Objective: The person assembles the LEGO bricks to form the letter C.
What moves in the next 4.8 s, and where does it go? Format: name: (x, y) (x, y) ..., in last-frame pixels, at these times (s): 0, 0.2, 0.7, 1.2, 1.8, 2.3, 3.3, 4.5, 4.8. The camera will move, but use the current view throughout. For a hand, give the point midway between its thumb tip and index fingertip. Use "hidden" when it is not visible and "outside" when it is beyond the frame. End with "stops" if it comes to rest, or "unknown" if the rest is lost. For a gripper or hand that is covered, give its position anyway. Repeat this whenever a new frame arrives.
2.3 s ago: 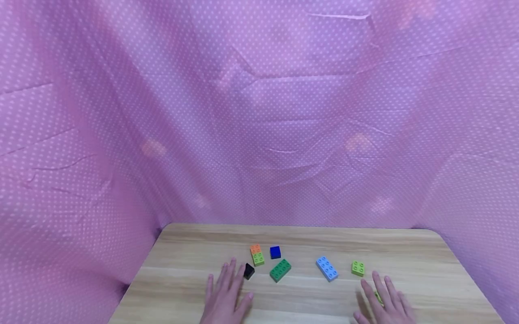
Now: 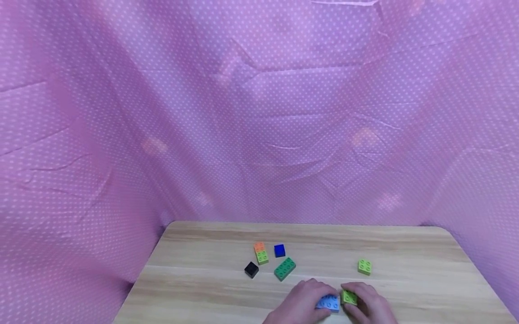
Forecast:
light blue long brick: (328, 304) (321, 303) (317, 301) (314, 299) (314, 301) (317, 303) (313, 287) stops
lime green square brick: (349, 298) (340, 297) (334, 296) (330, 297) (330, 299) (330, 300) (328, 287) stops
black square brick: (251, 269) (251, 269) (251, 269) (251, 269) (251, 269) (251, 269) (252, 271) (292, 279) (295, 283)
left hand: (332, 304) (328, 304) (324, 300) (319, 298) (319, 298) (310, 290) (252, 267) (292, 274) (298, 280)
right hand: (338, 293) (328, 293) (321, 294) (318, 295) (317, 297) (317, 299) (316, 287) stops

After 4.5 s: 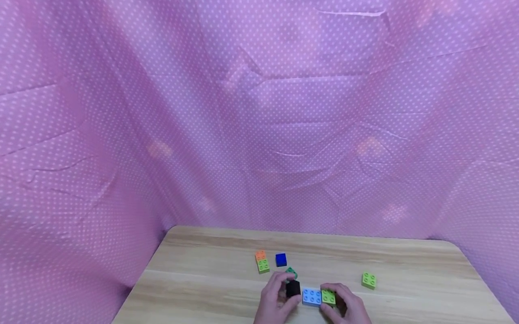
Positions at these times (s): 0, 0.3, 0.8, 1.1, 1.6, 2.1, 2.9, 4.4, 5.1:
black square brick: (293, 289) (296, 294) (296, 296) stops
left hand: (294, 284) (300, 290) (303, 294) (305, 296) (305, 297) (306, 300) (305, 300) (257, 268) (265, 276)

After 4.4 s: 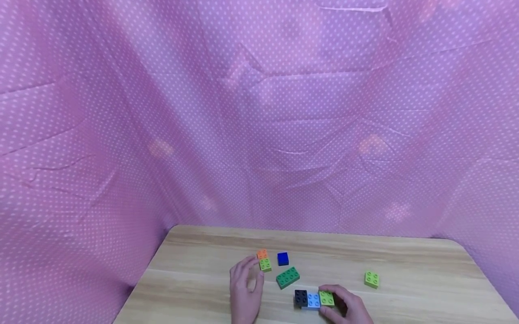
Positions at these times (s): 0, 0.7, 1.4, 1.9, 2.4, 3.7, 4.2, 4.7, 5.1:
lime green square brick: (265, 265) (268, 269) (270, 274) (291, 281) (303, 292) stops
left hand: (259, 266) (267, 274) (271, 269) (291, 277) (305, 289) stops

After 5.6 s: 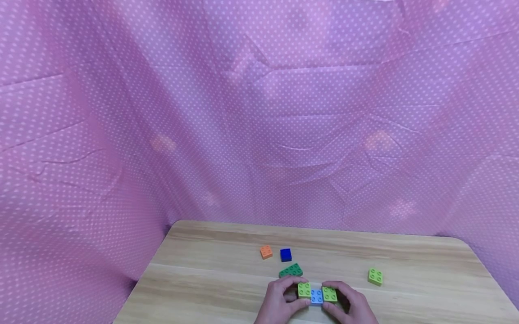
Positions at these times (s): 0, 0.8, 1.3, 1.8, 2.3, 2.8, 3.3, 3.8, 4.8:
orange square brick: (266, 252) (266, 252) (266, 252) (266, 255) (269, 259) (281, 266) (302, 287) stops
left hand: (306, 289) (253, 244) (261, 250) (266, 252) (270, 258) (280, 262) (304, 283) stops

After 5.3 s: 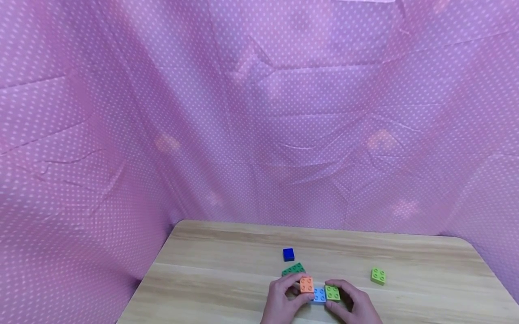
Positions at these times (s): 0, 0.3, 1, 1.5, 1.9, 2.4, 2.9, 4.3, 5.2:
left hand: (308, 282) (308, 282) (308, 283) (308, 283) (309, 283) (309, 283) (309, 283) (281, 256) (301, 254)

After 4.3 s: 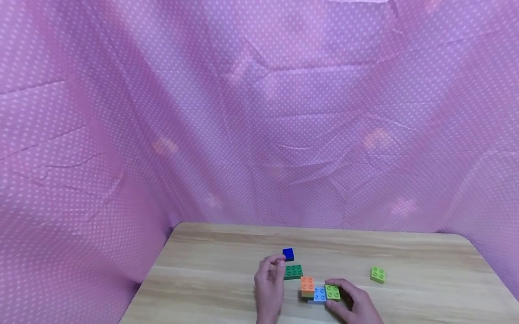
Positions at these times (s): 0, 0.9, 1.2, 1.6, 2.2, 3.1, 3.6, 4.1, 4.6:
dark blue square brick: (288, 255) (290, 260) (290, 259) (287, 256) (285, 244) (292, 257) (306, 273) (310, 280) (311, 281)
left hand: (281, 257) (300, 255) (295, 255) (291, 248) (282, 240) (289, 255) (303, 268) (308, 277) (309, 279)

